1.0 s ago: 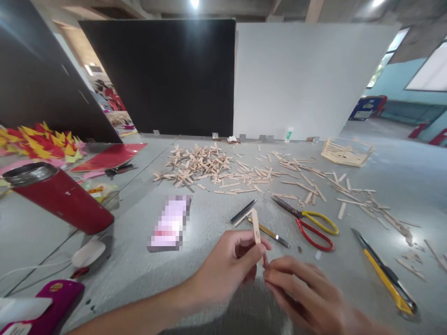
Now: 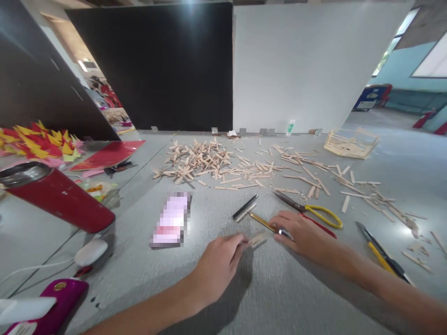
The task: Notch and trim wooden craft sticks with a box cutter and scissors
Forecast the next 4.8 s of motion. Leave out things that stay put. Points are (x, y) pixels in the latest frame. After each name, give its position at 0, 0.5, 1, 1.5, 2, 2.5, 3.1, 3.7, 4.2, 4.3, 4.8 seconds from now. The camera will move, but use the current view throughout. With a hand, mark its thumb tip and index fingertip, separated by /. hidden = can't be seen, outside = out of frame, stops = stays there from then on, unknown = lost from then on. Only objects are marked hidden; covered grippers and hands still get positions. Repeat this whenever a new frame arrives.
wooden craft stick: hidden (240, 186) (231, 197) (242, 215) (244, 218) (250, 227) (247, 228) (227, 212) stops
wooden craft stick: hidden hidden hidden hidden hidden hidden hidden (240, 185) (240, 186) (242, 185) (250, 223)
left hand: (244, 243)/(248, 253) (239, 247)/(246, 249) (237, 236)/(242, 226) (244, 210)/(244, 229) (245, 216)/(247, 227) (250, 229)/(252, 238) (243, 225)/(246, 239) (220, 218)/(227, 222) (216, 220)/(225, 220) (217, 220)/(225, 223) (240, 219)/(244, 226)
right hand: (278, 230)/(272, 233) (254, 195)/(252, 200) (232, 198)/(231, 194) (255, 220)/(251, 227) (257, 223)/(255, 231) (258, 227)/(257, 239) (258, 224)/(253, 225) (235, 183)/(234, 176) (237, 184)/(238, 181) (244, 184)/(247, 189) (264, 220)/(267, 231)

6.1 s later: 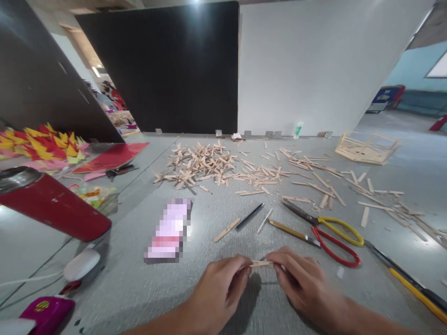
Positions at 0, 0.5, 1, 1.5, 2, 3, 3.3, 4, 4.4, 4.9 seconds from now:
wooden craft stick: (260, 262) (260, 261) (258, 260) (261, 260) (256, 264) (257, 266) (267, 282) (264, 276) stops
left hand: (250, 269)/(254, 277) (250, 264)/(249, 276) (249, 260)/(253, 264) (246, 259)/(253, 274) (243, 250)/(239, 281) (246, 263)/(247, 280) (247, 273)/(253, 283) (246, 270)/(255, 277) stops
right hand: (278, 264)/(265, 263) (278, 261)/(266, 260) (279, 259)/(269, 258) (281, 261)/(271, 265) (277, 274)/(265, 269) (279, 268)/(268, 270) (280, 251)/(267, 244) (307, 201)/(302, 203) (304, 202)/(304, 208) (308, 196)/(311, 206)

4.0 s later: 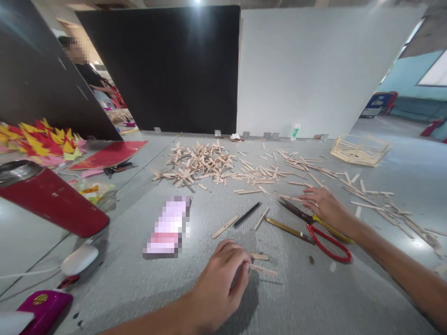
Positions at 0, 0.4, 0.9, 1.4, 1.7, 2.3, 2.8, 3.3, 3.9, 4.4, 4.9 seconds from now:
marked wooden craft stick: (258, 256) (258, 256) (258, 256) (258, 256) (258, 256) (243, 251) (247, 257) (253, 255) stops
wooden craft stick: (226, 226) (226, 226) (226, 226) (226, 226) (226, 226) (226, 226) (229, 225) (253, 237) (259, 253) (244, 223) (206, 186)
wooden craft stick: (261, 269) (261, 268) (261, 268) (258, 261) (252, 299) (228, 258) (219, 258) (238, 292) (241, 312) (233, 267) (230, 252)
marked wooden craft stick: hidden hidden (303, 193) (293, 209) (292, 261) (276, 279) stops
left hand: (244, 263)/(253, 270) (242, 263)/(251, 269) (242, 262)/(251, 268) (237, 255)/(246, 262) (236, 264)/(234, 283) (218, 235)/(218, 247) (216, 228)/(219, 235) (245, 243)/(242, 254) (254, 257)/(251, 268) (240, 233)/(234, 242) (227, 223)/(222, 211)
right hand: (303, 199)/(299, 201) (300, 201)/(301, 206) (304, 193)/(307, 203) (308, 220)/(319, 236) (314, 252)/(326, 267) (268, 252)/(258, 254) (271, 254)/(268, 266) (265, 242)/(259, 224) (266, 242)/(264, 253) (271, 243)/(256, 236) unknown

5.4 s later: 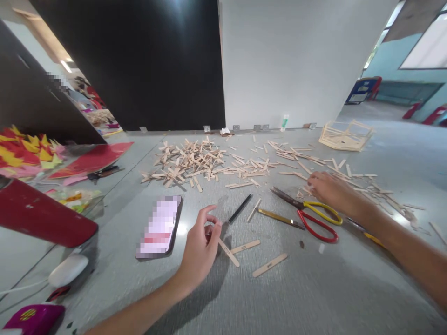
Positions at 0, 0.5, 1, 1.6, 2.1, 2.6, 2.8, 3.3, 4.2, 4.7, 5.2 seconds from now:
wooden craft stick: (228, 252) (228, 254) (227, 251) (233, 258) (234, 263) (234, 261) (234, 262) (236, 265) (237, 265) (236, 263) (226, 259)
wooden craft stick: (237, 185) (236, 186) (236, 194) (234, 228) (237, 235) (268, 186) (274, 183) hidden hidden hidden hidden
wooden craft stick: hidden hidden hidden hidden hidden hidden hidden hidden hidden (230, 174) (224, 218)
left hand: (218, 222)/(217, 211) (217, 222)/(218, 214) (219, 221)/(218, 214) (231, 228)/(232, 227) (233, 232)/(233, 247) (230, 232)/(234, 238) (231, 233)/(235, 239) (231, 235)/(235, 241) (229, 235)/(235, 241) (233, 234)/(237, 241) (215, 214)/(217, 223)
right hand: (302, 190)/(300, 189) (238, 190)/(236, 182) (248, 198)/(252, 208) (250, 226)/(256, 238) (245, 233)/(251, 245) (272, 189)/(274, 191) (272, 185)/(272, 178) (257, 183)/(256, 175) (194, 192)/(194, 184) (224, 183)/(225, 176) (229, 222)/(229, 229)

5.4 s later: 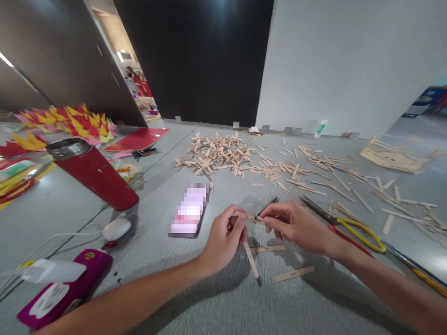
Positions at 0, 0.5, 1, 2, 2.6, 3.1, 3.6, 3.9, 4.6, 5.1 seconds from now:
marked wooden craft stick: (268, 248) (268, 248) (268, 248) (268, 248) (272, 248) (265, 240) (265, 240) (265, 240) (265, 240) (255, 228)
wooden craft stick: (251, 259) (252, 253) (252, 216) (243, 206) (239, 203) stops
marked wooden craft stick: (295, 274) (295, 274) (295, 274) (295, 274) (295, 274) (298, 273) (276, 245) (249, 215) (250, 211) (256, 217)
wooden craft stick: (254, 220) (254, 214) (283, 190) stops
plain wooden craft stick: hidden hidden hidden hidden hidden hidden (325, 188) (315, 184) (319, 200) (289, 246)
left hand: (250, 213)/(247, 224) (247, 211)/(246, 212) (241, 217)/(244, 213) (237, 224)/(251, 221) (263, 247)/(266, 252) (281, 285)/(277, 280) (253, 239)/(253, 252) (232, 216)/(235, 226) (237, 223)/(245, 224) (243, 226)/(247, 231)
right hand: (261, 221)/(260, 228) (265, 222)/(263, 227) (293, 187)/(287, 189) (287, 223)/(291, 227) (321, 182)/(321, 177) unknown

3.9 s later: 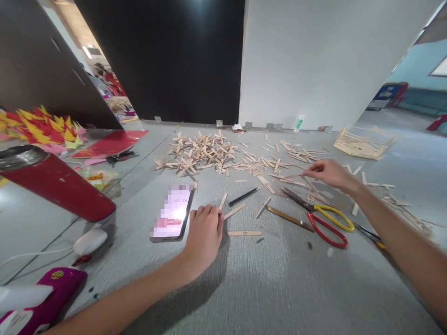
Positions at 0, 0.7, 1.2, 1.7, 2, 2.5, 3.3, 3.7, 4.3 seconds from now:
black pencil: (244, 195) (244, 195) (244, 195) (239, 198) (259, 195) (296, 241) (307, 237) (305, 242) (316, 236)
marked wooden craft stick: (245, 233) (245, 233) (239, 222) (233, 223) stops
plain wooden craft stick: (295, 176) (299, 190) (271, 236) (283, 268) (273, 250) (266, 251) (269, 249) (269, 249) (273, 249)
left hand: (217, 214)/(221, 223) (221, 220)/(230, 220) (228, 222)/(233, 226) (261, 276)/(269, 261) (262, 273)/(264, 258) (261, 275)/(265, 259) (258, 272)/(264, 257) (259, 276)/(267, 260) (257, 275)/(264, 261)
right hand: (299, 173)/(306, 176) (294, 186)/(292, 181) (279, 235)/(284, 235) (257, 195)/(246, 195) (259, 194)/(255, 197) (265, 248)/(274, 256) (268, 242)/(283, 253) (266, 246)/(285, 258) (270, 233)/(283, 239)

